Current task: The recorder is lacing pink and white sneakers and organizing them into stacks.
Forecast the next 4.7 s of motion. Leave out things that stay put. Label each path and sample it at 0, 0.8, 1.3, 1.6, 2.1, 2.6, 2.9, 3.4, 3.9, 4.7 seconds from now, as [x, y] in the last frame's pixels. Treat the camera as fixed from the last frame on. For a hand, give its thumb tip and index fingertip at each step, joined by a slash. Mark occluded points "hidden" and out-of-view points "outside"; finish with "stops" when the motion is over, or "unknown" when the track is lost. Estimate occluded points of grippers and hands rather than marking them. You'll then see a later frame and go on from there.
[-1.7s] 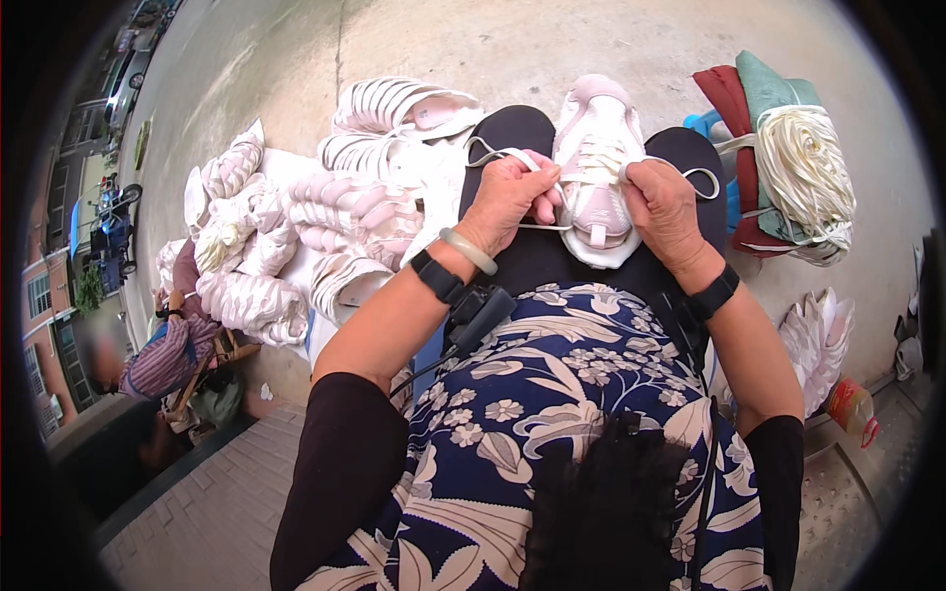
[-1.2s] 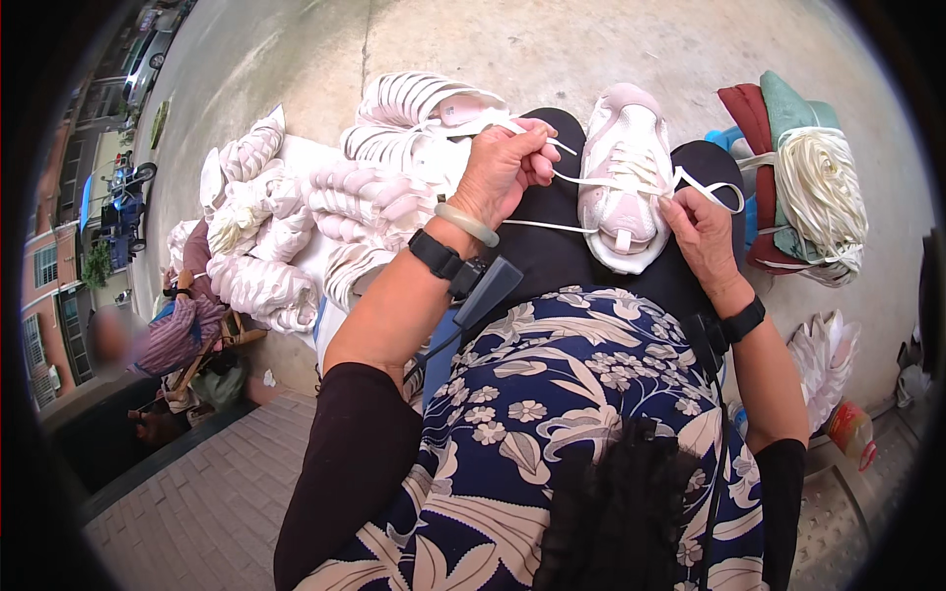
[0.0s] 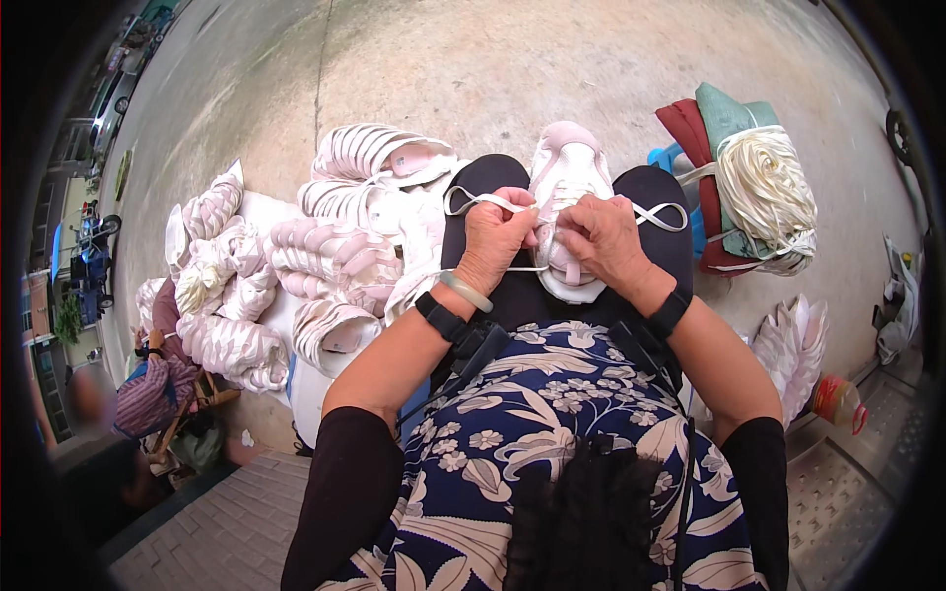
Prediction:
left hand: [537, 209]/[535, 204] [534, 214]/[536, 204] [545, 220]/[548, 209] [549, 214]/[531, 207] [550, 252]/[541, 225] [544, 214]/[537, 198] [541, 215]/[536, 203] [537, 214]/[543, 205] [536, 223]/[545, 207] [508, 199]/[508, 189]
right hand: [566, 234]/[566, 230] [564, 215]/[566, 214] [583, 177]/[581, 188] [625, 166]/[614, 175] [567, 235]/[566, 231] [558, 202]/[562, 202] [561, 205]/[562, 206] [551, 210]/[556, 208] [611, 228]/[621, 229] [679, 249]/[684, 259]

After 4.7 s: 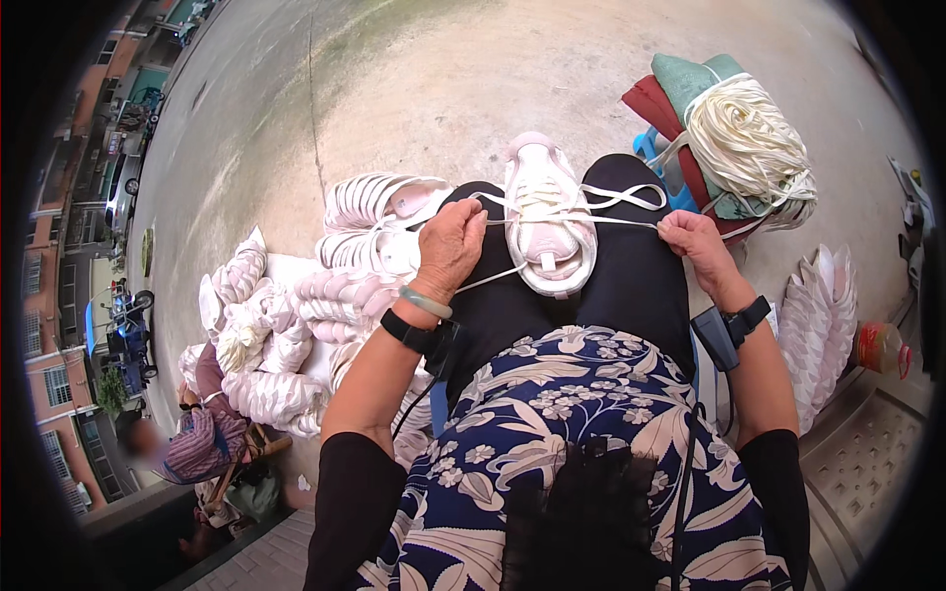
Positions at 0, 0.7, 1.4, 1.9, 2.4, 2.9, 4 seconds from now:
flat white shoelace: [547, 211] [542, 207] [559, 203] [575, 214] [544, 215] stops
left hand: [480, 219]/[479, 209] [490, 209]/[497, 192] [555, 218]/[551, 213] [565, 225]/[560, 218] [403, 278]/[399, 277] [458, 234]/[459, 219] [476, 209]/[485, 203]
right hand: [659, 226]/[666, 235] [583, 240]/[587, 200] [577, 229]/[577, 208] [582, 227]/[583, 216] [584, 233]/[588, 215] [588, 222]/[593, 213] [689, 230]/[695, 243]

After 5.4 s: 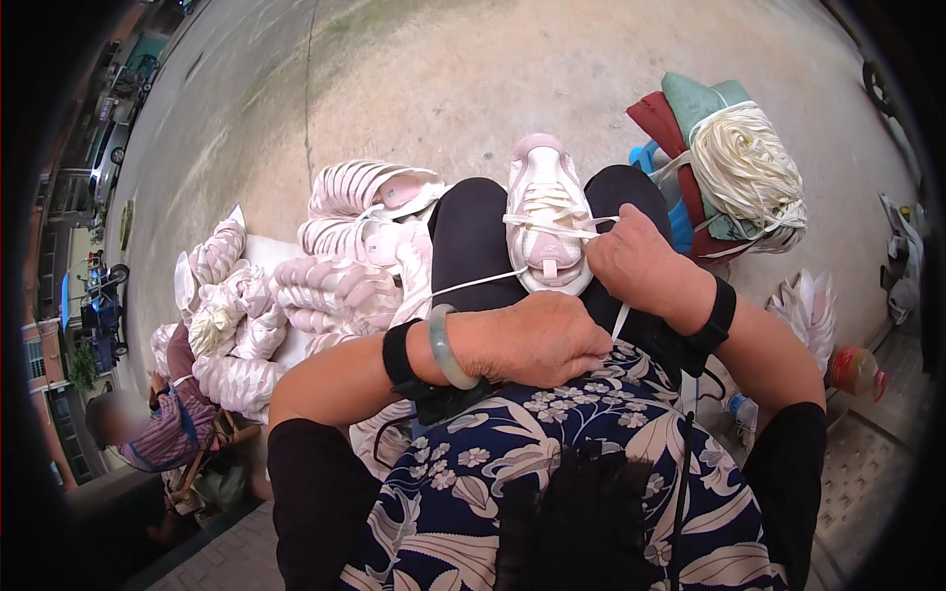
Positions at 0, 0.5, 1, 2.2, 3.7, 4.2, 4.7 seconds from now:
left hand: [598, 367]/[579, 358] [588, 336]/[582, 335] [552, 335]/[547, 330] [555, 337]/[539, 332] [366, 282]/[360, 289] [418, 272]/[425, 256] [450, 240]/[456, 231]
right hand: [598, 267]/[606, 269] [577, 261]/[591, 235] [560, 230]/[569, 229] [626, 241]/[608, 235] [636, 232]/[642, 256] [739, 288]/[743, 290] [745, 222]/[741, 228]

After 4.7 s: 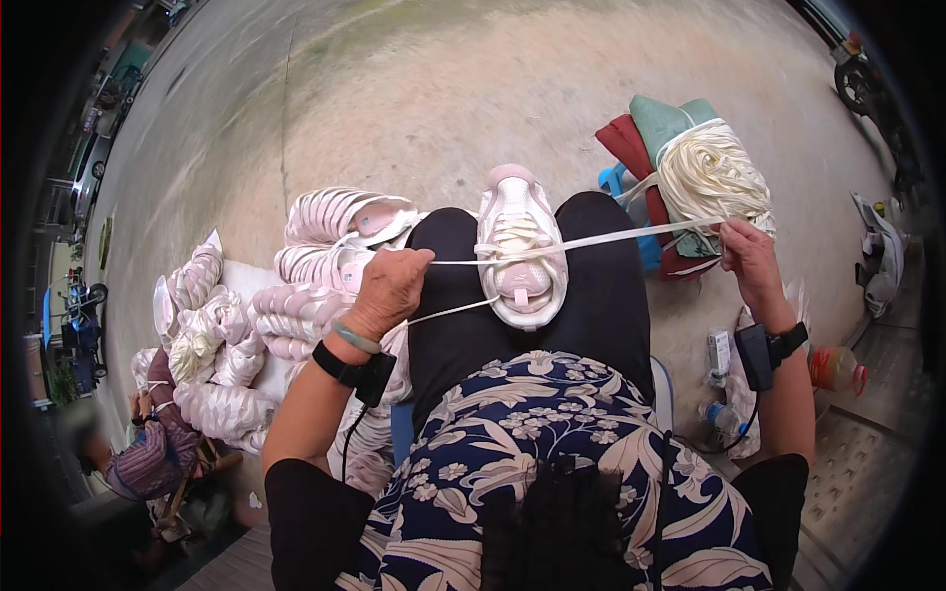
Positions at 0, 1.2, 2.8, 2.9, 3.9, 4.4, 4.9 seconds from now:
flat white shoelace: [520, 251] [520, 250] [493, 245] [494, 245] [497, 242] [505, 239] [515, 253]
left hand: [424, 269]/[429, 260] [377, 295]/[362, 306] [485, 247]/[481, 247] [485, 247]/[481, 247] [491, 251]/[486, 242] [482, 247]/[478, 245] [474, 268]/[475, 267]
right hand: [712, 238]/[709, 244] [559, 253]/[557, 249] [508, 278]/[512, 275] [509, 278]/[513, 275] [518, 274]/[506, 271] [506, 271]/[504, 277] [619, 304]/[624, 313]

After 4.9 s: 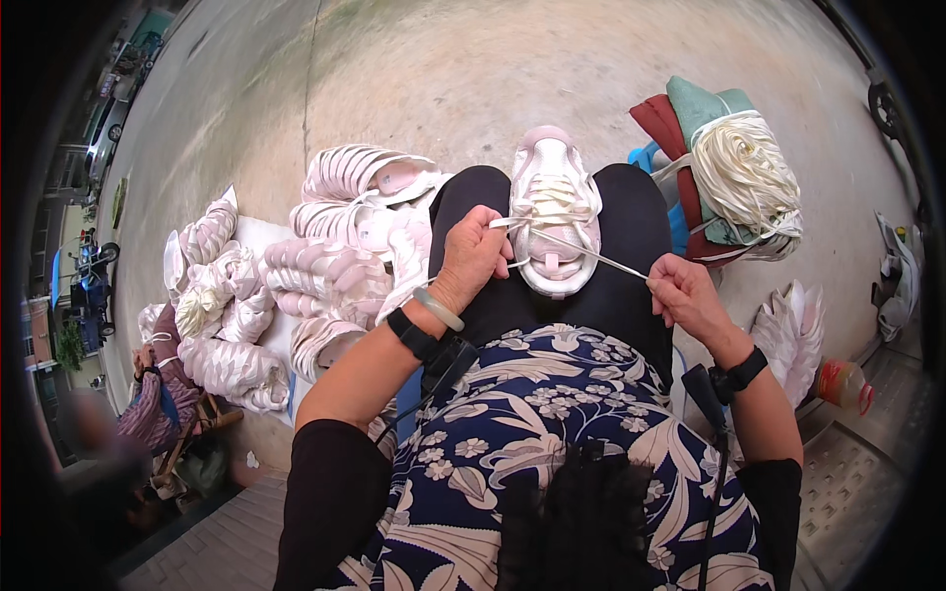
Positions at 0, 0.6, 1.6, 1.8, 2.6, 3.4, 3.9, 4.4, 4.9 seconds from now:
stack of pink and white shoe uppers: [411, 266] [411, 266] [411, 266] [411, 266] [411, 266] [411, 266] [411, 266] [393, 229] [412, 189]
white bundling cord: [451, 279] [451, 279] [451, 279] [472, 272] [470, 270] [470, 270] [472, 274] [426, 195] [482, 142]
left hand: [503, 228]/[504, 226] [566, 242]/[571, 243] [449, 299]/[452, 308] [430, 264]/[439, 260] [405, 317]/[399, 295] [379, 278]/[376, 265] [439, 298]/[441, 292] [393, 185]/[369, 209] [337, 130]/[309, 191]
right hand: [650, 280]/[654, 290] [590, 221]/[592, 227] [604, 217]/[597, 216] [609, 225]/[601, 218] [638, 208]/[626, 198] [658, 189]/[650, 180] [664, 186]/[655, 181] [640, 230]/[637, 217] [592, 226]/[614, 181]

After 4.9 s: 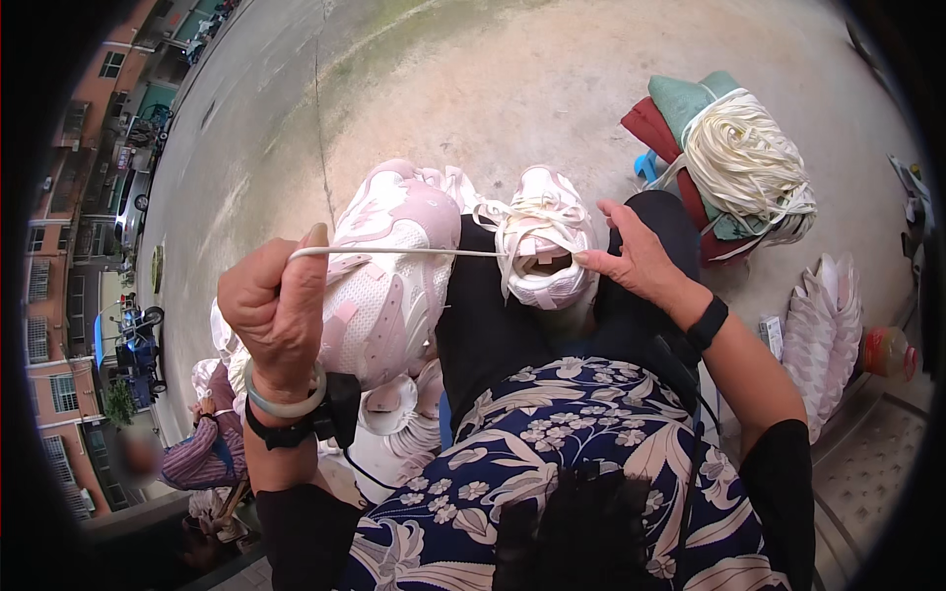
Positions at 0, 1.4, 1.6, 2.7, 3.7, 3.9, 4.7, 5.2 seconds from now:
pink and white laced sneaker upper: [545, 239] [488, 251] [495, 278] [483, 371] [497, 364] [496, 367] [496, 359] [452, 360]
flat white shoelace: [541, 225] [488, 240] [528, 291] hidden hidden hidden hidden hidden
stack of pink and white shoe uppers: [387, 273] [321, 346] [324, 407] [341, 370] [361, 364] [360, 368] [373, 377] [325, 361]
white bundling cord: [399, 251] [241, 363] [296, 448] [313, 511] [345, 451] [352, 455] [329, 468] [309, 511]
left hand: [315, 242]/[307, 291] [81, 409]/[114, 451] [180, 464]/[180, 492] [224, 537]/[231, 528] [250, 460]/[261, 468] [261, 464]/[269, 472] [268, 480]/[277, 486] [349, 557]/[328, 539]
right hand: [582, 256]/[602, 205] [546, 226]/[526, 232] [552, 249]/[541, 244] [364, 279]/[374, 295] [390, 311]/[383, 251] [405, 320]/[382, 261] [421, 331]/[430, 312] [351, 281]/[361, 275]

